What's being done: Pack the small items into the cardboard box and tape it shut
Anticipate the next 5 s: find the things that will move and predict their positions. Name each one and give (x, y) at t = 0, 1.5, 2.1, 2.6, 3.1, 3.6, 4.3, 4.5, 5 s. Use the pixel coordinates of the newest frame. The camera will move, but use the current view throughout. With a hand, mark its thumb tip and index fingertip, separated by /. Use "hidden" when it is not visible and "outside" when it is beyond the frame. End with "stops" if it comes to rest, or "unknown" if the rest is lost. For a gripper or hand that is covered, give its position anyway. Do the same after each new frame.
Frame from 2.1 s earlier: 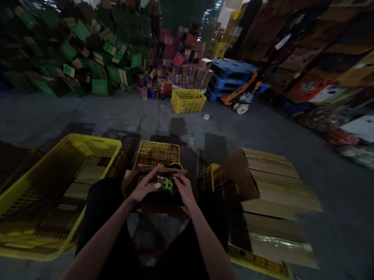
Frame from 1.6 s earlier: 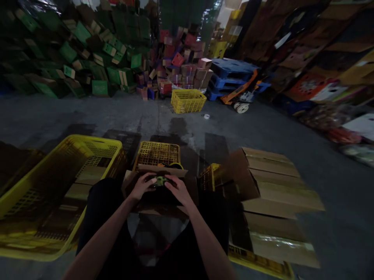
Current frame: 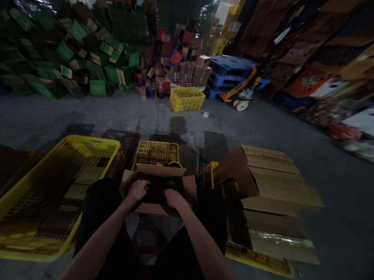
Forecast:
bunch of small green items in clear plastic packets: (146, 187) (160, 181) (159, 183) (159, 179) (161, 177) (158, 177) (155, 185) (155, 189) (161, 178)
left hand: (147, 188)/(151, 186) (158, 184)/(157, 175) (156, 180)/(157, 179) (153, 176)/(151, 176) (152, 174)/(153, 172) (153, 177)/(152, 171) (154, 176)/(157, 176) (154, 174)/(160, 180) (156, 179)/(159, 177)
right hand: (169, 197)/(164, 197) (169, 176)/(167, 176) (167, 177)/(164, 176) (167, 176)/(165, 174) (167, 177)/(164, 175) (171, 174)/(164, 176) (168, 176)/(166, 174) (165, 180)/(165, 180) (171, 175)/(170, 175)

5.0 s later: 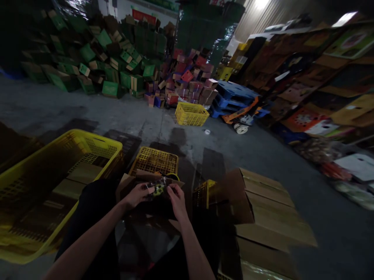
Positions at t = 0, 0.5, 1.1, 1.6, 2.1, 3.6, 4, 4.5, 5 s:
bunch of small green items in clear plastic packets: (158, 188) (157, 188) (158, 189) (158, 190) (157, 189) (153, 193) (147, 190) (145, 197) (158, 192)
left hand: (154, 189)/(156, 187) (152, 185)/(153, 182) (153, 187)/(154, 183) (153, 185)/(153, 186) (154, 195)/(157, 183) (152, 185)/(149, 193) (149, 187)/(149, 185) (144, 199)/(149, 194) (150, 200)/(155, 183)
right hand: (169, 187)/(167, 187) (164, 189)/(162, 185) (165, 187)/(163, 185) (164, 189)/(163, 186) (164, 189)/(167, 179) (161, 191)/(161, 197) (168, 187)/(166, 184) (168, 201)/(161, 193) (167, 190)/(164, 188)

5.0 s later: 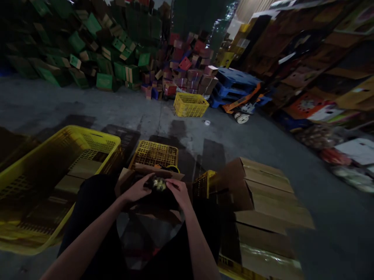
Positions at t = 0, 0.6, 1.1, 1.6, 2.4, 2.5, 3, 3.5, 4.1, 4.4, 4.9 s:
bunch of small green items in clear plastic packets: (158, 184) (154, 178) (156, 179) (159, 179) (159, 183) (159, 183) (156, 182) (158, 181) stops
left hand: (152, 192)/(155, 175) (153, 179)/(152, 175) (152, 178)/(153, 172) (154, 182)/(154, 167) (153, 177)/(157, 177) (153, 177)/(157, 177) (151, 178)/(153, 176) (154, 184)/(155, 169) (150, 176)/(153, 176) (146, 171)/(150, 173) (152, 183)/(153, 176)
right hand: (167, 182)/(164, 180) (161, 186)/(163, 171) (161, 186)/(162, 173) (165, 184)/(168, 170) (170, 178)/(169, 178) (171, 178)/(169, 178) (165, 184)/(163, 184) (168, 179)/(168, 175) (168, 179)/(169, 182) (168, 179)/(167, 180) (170, 177)/(167, 175)

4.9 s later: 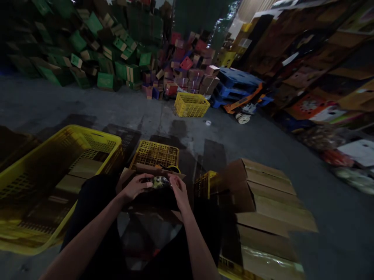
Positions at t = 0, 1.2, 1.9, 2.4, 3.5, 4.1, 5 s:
left hand: (152, 183)/(153, 177) (152, 176)/(154, 175) (153, 183)/(155, 176) (153, 179)/(153, 177) (152, 180)/(153, 177) (151, 175)/(154, 174) (147, 171)/(151, 175)
right hand: (171, 177)/(168, 175) (169, 179)/(168, 180) (164, 182)/(163, 176) (161, 187)/(164, 174) (166, 180)/(163, 179) stops

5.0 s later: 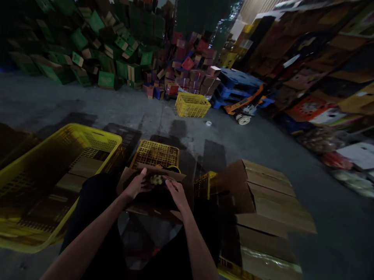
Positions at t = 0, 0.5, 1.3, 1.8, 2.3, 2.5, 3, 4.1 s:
bunch of small green items in clear plastic packets: (156, 180) (159, 181) (160, 180) (158, 181) (159, 182) (159, 183) (159, 182) (146, 181)
left hand: (149, 171)/(152, 174) (154, 182)/(156, 173) (152, 175)/(154, 172) (152, 180)/(153, 175) (153, 184)/(155, 174) (153, 181)/(154, 173) (152, 178)/(148, 179) (148, 186)/(146, 177)
right hand: (166, 180)/(162, 178) (169, 179)/(168, 175) (171, 180)/(172, 180) (165, 183)/(165, 181) (169, 181)/(169, 174) (169, 183)/(168, 175) (170, 180)/(170, 179) (169, 191)/(165, 188)

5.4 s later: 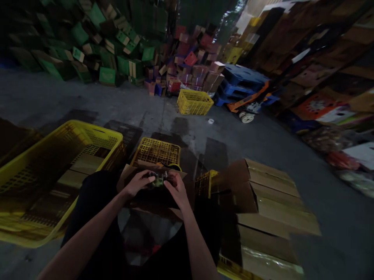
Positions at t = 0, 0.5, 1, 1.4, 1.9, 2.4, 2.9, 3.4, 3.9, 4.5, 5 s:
right hand: (166, 182)/(167, 175) (169, 180)/(170, 178) (171, 179)/(171, 178) (170, 179)/(169, 177) (170, 181)/(170, 180) (172, 182)/(168, 178) (167, 181)/(166, 180) (164, 183)/(166, 182) (165, 183)/(168, 183) (166, 181)/(165, 181) (166, 183)/(164, 182)

